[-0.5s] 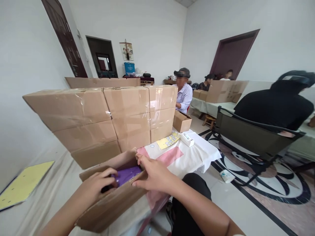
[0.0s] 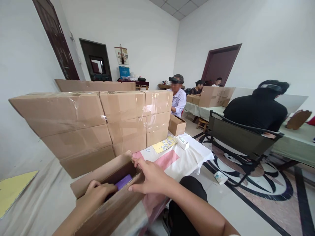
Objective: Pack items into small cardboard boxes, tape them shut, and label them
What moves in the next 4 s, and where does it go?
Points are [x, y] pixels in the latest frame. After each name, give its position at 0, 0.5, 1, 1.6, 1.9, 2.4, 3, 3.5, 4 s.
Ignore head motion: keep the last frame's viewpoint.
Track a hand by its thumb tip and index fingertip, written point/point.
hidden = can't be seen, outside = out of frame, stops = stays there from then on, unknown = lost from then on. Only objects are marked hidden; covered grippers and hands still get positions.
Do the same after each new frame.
purple tissue pack: [123, 182] [111, 191] hidden hidden hidden hidden hidden hidden hidden
small long cardboard box: [108, 200] [106, 200] [108, 195] [110, 190] stops
left hand: [112, 199]/[115, 201] [103, 185]/[104, 171] [120, 207]/[114, 185] [117, 199]/[117, 180] [116, 196]/[118, 176] [116, 196]/[117, 178] [114, 201]/[116, 178] [116, 200]/[116, 177] [113, 202]/[115, 178]
right hand: [129, 192]/[131, 166] [123, 195]/[127, 172] [129, 184]/[131, 169] [130, 175]/[129, 165] [130, 173]/[130, 165] [150, 148]/[151, 146] [187, 141]/[186, 142] [185, 138]/[185, 143] [182, 139]/[185, 142]

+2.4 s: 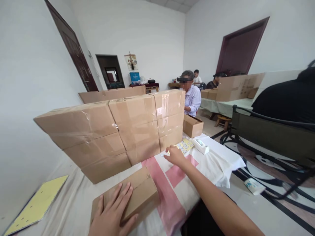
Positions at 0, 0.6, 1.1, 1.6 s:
left hand: [130, 212]/[131, 189] [128, 218]/[130, 190] stops
right hand: [164, 155]/[165, 153] [206, 146]/[205, 147] [203, 142]/[203, 147] [200, 143]/[203, 147]

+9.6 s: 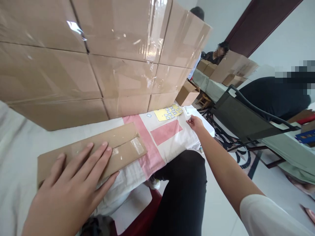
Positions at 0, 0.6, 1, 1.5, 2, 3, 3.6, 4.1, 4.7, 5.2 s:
small long cardboard box: [94, 157] [95, 159] [96, 157] [96, 157] [96, 159] [96, 159] [94, 158] [70, 183] [93, 164] [104, 159]
piece of clear tape: hidden hidden hidden hidden hidden hidden hidden outside outside [108, 176]
left hand: [105, 177]/[116, 153] [111, 172]/[110, 150] [113, 172]/[111, 151] [114, 172]/[113, 150] [114, 172]/[113, 151] [107, 172]/[109, 150] [106, 171]/[110, 156] unknown
right hand: [190, 115]/[192, 116] [191, 113]/[193, 118] [199, 113]/[197, 119] [191, 116]/[194, 118] [192, 116]/[193, 117] [172, 123]/[149, 170] unknown

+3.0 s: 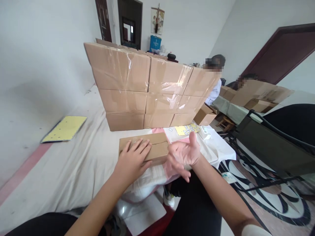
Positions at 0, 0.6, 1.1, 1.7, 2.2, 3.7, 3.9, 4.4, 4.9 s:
small long cardboard box: [145, 148] [149, 144] [152, 144] [150, 146] [149, 149] [164, 161] stops
piece of clear tape: hidden hidden [150, 226] [143, 206] [158, 152] [161, 137] [160, 139] [160, 143] [161, 144]
left hand: [148, 158]/[151, 145] [152, 154]/[155, 146] [165, 181]/[162, 165] [133, 145]/[134, 134] [137, 150]/[137, 143] [162, 154]/[157, 146] [161, 153]/[154, 136] [162, 154]/[154, 140] [163, 154]/[159, 143]

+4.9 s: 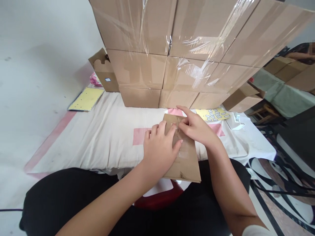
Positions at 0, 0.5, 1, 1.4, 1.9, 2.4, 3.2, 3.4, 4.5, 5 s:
small long cardboard box: [179, 148] [178, 148] [179, 149] [179, 149] [179, 149] [178, 149] [178, 149] [178, 148] [162, 140] [151, 128]
piece of clear tape: [177, 127] [178, 127] [177, 127] [176, 127] [175, 128] [176, 127] [179, 128] [178, 126] [169, 122] [169, 122]
left hand: [178, 139]/[175, 126] [178, 138]/[173, 127] [178, 138]/[174, 126] [178, 138]/[169, 123] [177, 137]/[169, 121] [177, 138]/[169, 122] [178, 138]/[170, 123] [178, 137]/[170, 123] [173, 133]/[171, 113] [161, 140]/[179, 133]
right hand: [181, 125]/[174, 108] [192, 124]/[189, 107] [173, 122]/[176, 109] [176, 120]/[178, 107] [172, 124]/[177, 109] [177, 126]/[181, 110] [184, 129]/[186, 109] [178, 125]/[185, 105] [219, 117]/[219, 116] [217, 118]/[217, 114]

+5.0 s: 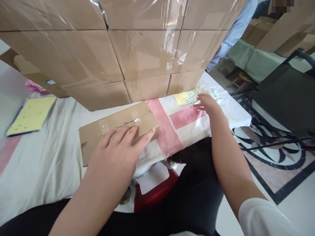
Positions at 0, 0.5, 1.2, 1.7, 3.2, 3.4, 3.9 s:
yellow sheet of blue-edged labels: [188, 97] [188, 97] [181, 99] [175, 111] [159, 155] [158, 155] [152, 146]
blue-edged white label sticker: hidden hidden hidden [169, 103] [147, 151] [146, 152] [154, 152]
left hand: [126, 147]/[149, 130] [172, 184]/[175, 188] [167, 178]/[170, 179] [155, 154]/[160, 154] [147, 150]/[138, 141] [148, 151]/[144, 146] [149, 154]/[148, 157]
right hand: [195, 99]/[195, 94] [200, 98]/[204, 95] [187, 94]/[187, 94] [177, 105]/[179, 103] [157, 147]/[149, 144] [156, 148]/[148, 144] [159, 141]/[151, 136]

